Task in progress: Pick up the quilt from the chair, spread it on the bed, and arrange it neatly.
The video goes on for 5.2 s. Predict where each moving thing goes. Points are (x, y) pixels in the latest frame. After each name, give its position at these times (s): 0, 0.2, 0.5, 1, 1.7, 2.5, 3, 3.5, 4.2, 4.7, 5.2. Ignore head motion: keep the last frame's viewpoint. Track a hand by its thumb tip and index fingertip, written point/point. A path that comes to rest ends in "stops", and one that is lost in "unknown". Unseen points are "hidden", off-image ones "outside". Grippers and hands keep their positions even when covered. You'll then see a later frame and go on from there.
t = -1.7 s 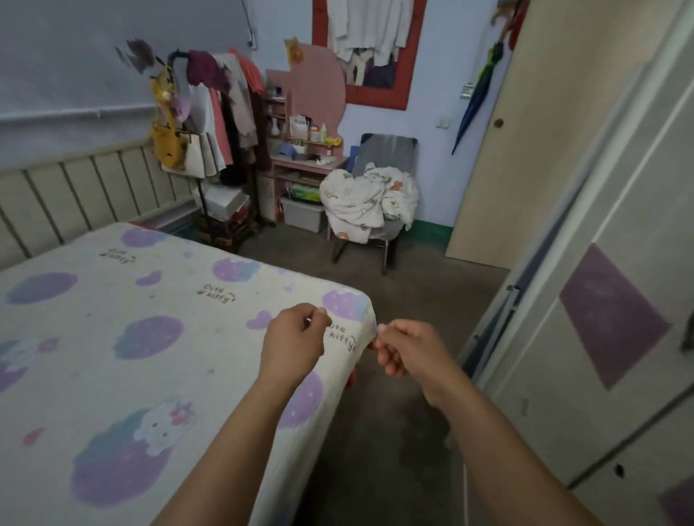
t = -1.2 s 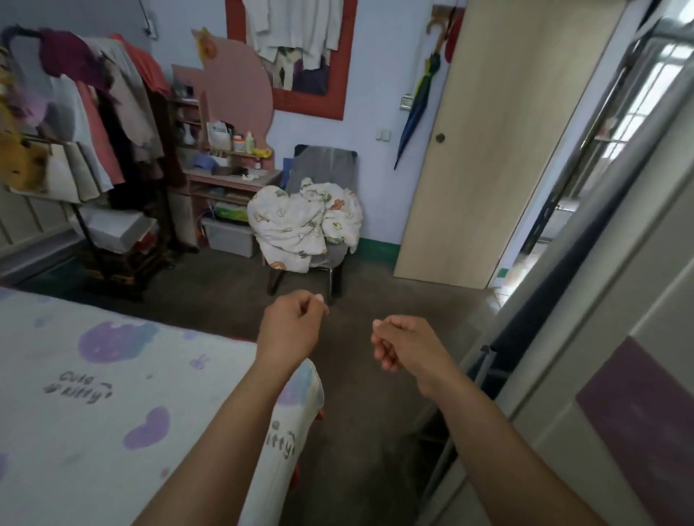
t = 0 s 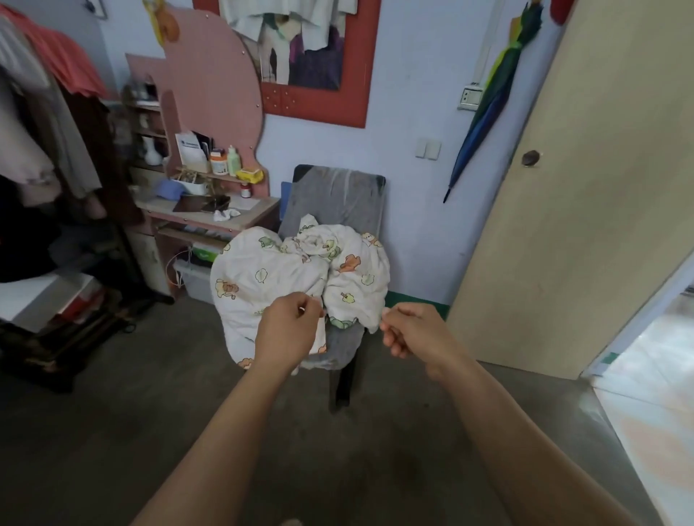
white quilt with cartoon animal print: (301, 278) (301, 278) (301, 278) (301, 278) (300, 281) (288, 244) (210, 204) outside outside hidden hidden
left hand: (313, 299)/(322, 317) (294, 242)/(302, 257) (276, 207)/(283, 217) (286, 220)/(287, 227) (299, 264)/(267, 266) (276, 225)/(271, 224) (182, 174)/(172, 168) outside unknown
right hand: (383, 314)/(382, 330) (348, 251)/(346, 261) (323, 216)/(321, 221) (313, 219)/(317, 222) (307, 265)/(318, 251) (289, 228)/(288, 224) (200, 168)/(200, 168) outside unknown

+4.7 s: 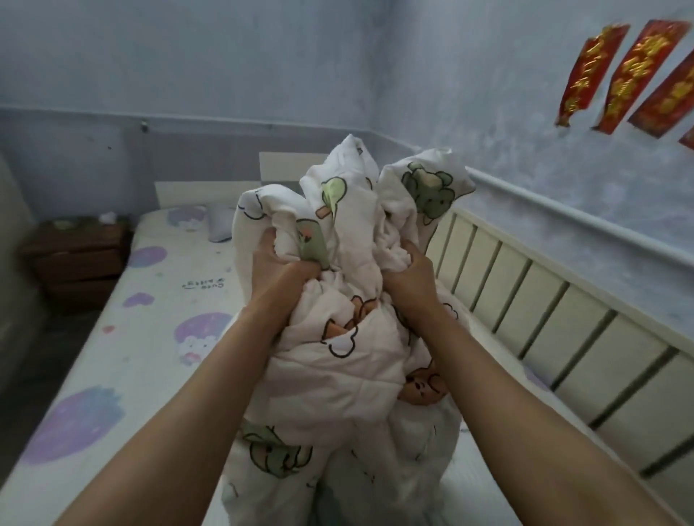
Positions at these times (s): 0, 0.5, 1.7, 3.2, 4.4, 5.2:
white quilt with cartoon animal print: (349, 336) (340, 339) (323, 287) (324, 327) (341, 330) (325, 339)
left hand: (317, 266)/(305, 235) (305, 293)/(284, 282) (303, 230)/(268, 227) (291, 360)/(276, 355) (352, 360)/(352, 357) (306, 400)/(296, 401)
right hand: (366, 258)/(378, 241) (367, 288)/(374, 278) (337, 235)/(345, 220) (351, 316)/(357, 326) (392, 386)/(388, 387) (375, 409)/(372, 406)

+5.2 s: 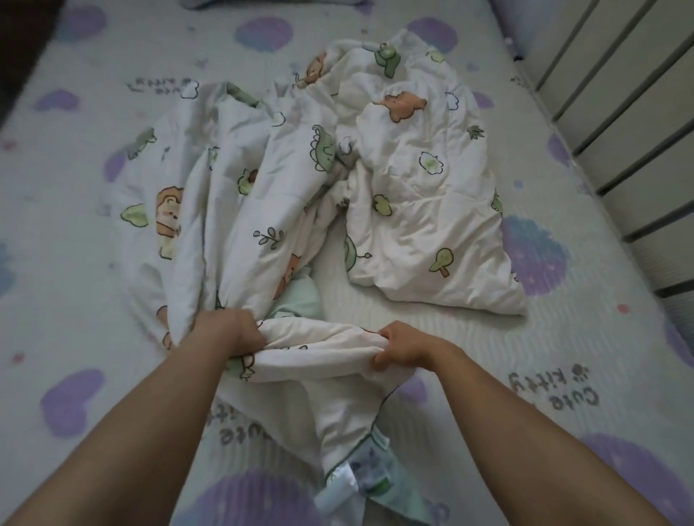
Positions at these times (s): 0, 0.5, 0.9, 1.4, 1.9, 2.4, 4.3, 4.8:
white quilt with cartoon animal print: (314, 222) (316, 227) (325, 204) (316, 188) (295, 167) (299, 158) (552, 276) (541, 291)
left hand: (257, 333)/(248, 321) (306, 267)/(297, 269) (319, 222)/(306, 165) (313, 216)/(304, 163) (318, 187)/(309, 150) (320, 189)/(312, 157) unknown
right hand: (375, 369)/(374, 358) (380, 326)/(373, 305) (380, 216)/(407, 219) (376, 139)/(376, 151) (320, 108)/(327, 102) (342, 128)/(348, 113) outside (672, 314)/(670, 319)

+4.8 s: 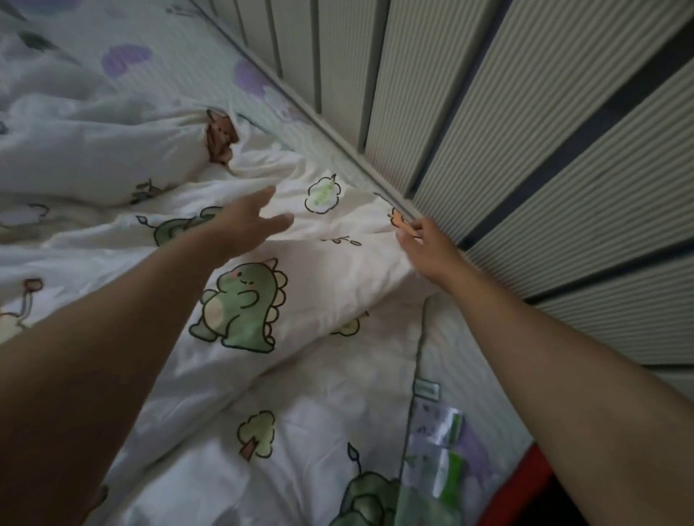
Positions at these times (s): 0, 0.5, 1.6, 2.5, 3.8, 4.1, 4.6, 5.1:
white quilt with cartoon animal print: (239, 287) (156, 330) (272, 378) (281, 338) (257, 306) (199, 293) stops
left hand: (293, 216)/(273, 186) (271, 372)/(288, 324) (511, 508)/(511, 465) (296, 388)/(289, 361) (303, 323)/(310, 298) (194, 386)/(208, 363) outside outside
right hand: (397, 230)/(408, 230) (371, 371)/(400, 338) (607, 407)/(593, 370) (428, 347)/(430, 310) (430, 285)/(409, 237) (325, 341)/(287, 301) outside outside

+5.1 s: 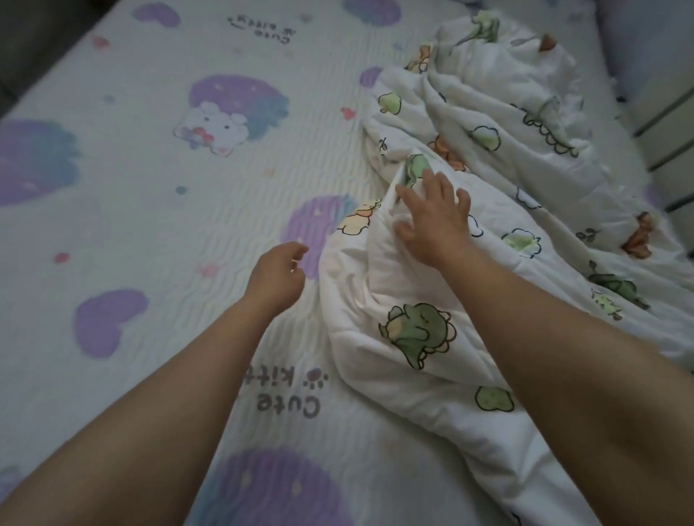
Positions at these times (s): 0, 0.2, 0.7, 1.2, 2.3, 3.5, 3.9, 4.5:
white quilt with cartoon animal print: (488, 244) (489, 238) (555, 256) (557, 277) (359, 269) (485, 313) (462, 310) (434, 305)
left hand: (294, 268)/(303, 248) (335, 246)/(320, 225) (463, 284)/(456, 287) (461, 282)/(439, 276) (44, 271)/(34, 268) (301, 300)/(311, 326) (382, 354)/(375, 345) (275, 300)/(260, 301)
right hand: (401, 219)/(402, 184) (404, 208)/(409, 179) (555, 245)/(557, 203) (556, 279)/(577, 261) (352, 70)/(353, 67) (434, 270)/(447, 283) (404, 206)/(433, 204) (392, 135)/(393, 133)

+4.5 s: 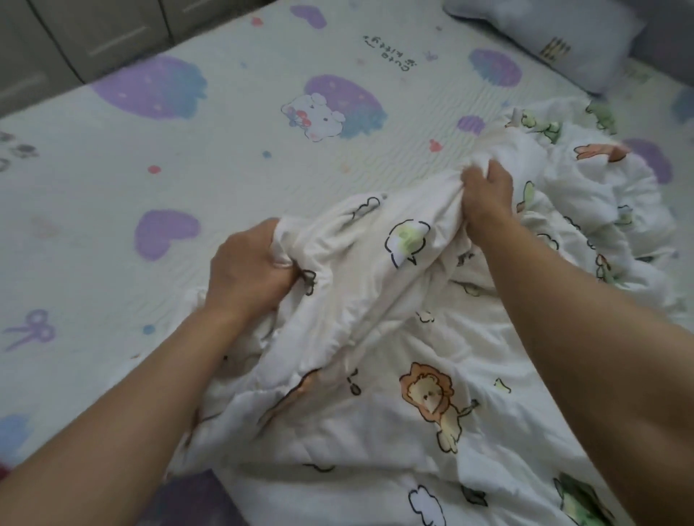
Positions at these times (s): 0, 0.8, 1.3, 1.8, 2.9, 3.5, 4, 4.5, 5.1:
white quilt with cartoon animal print: (445, 325) (218, 234) (209, 232) (237, 276) (340, 322) (326, 333) (230, 236) (172, 184) (160, 193)
left hand: (303, 257)/(290, 253) (60, 175)/(35, 183) outside/(31, 173) outside (133, 262)/(142, 255) (154, 289)/(154, 272) (31, 146)/(23, 127) (35, 92)/outside (9, 125)/(20, 105)
right hand: (467, 163)/(469, 164) (258, 146)/(279, 128) (223, 145)/(225, 147) (210, 212)/(222, 219) (363, 299)/(360, 260) (350, 246)/(345, 203) (298, 72)/(299, 72) (169, 63)/(175, 38) (149, 112)/(152, 100)

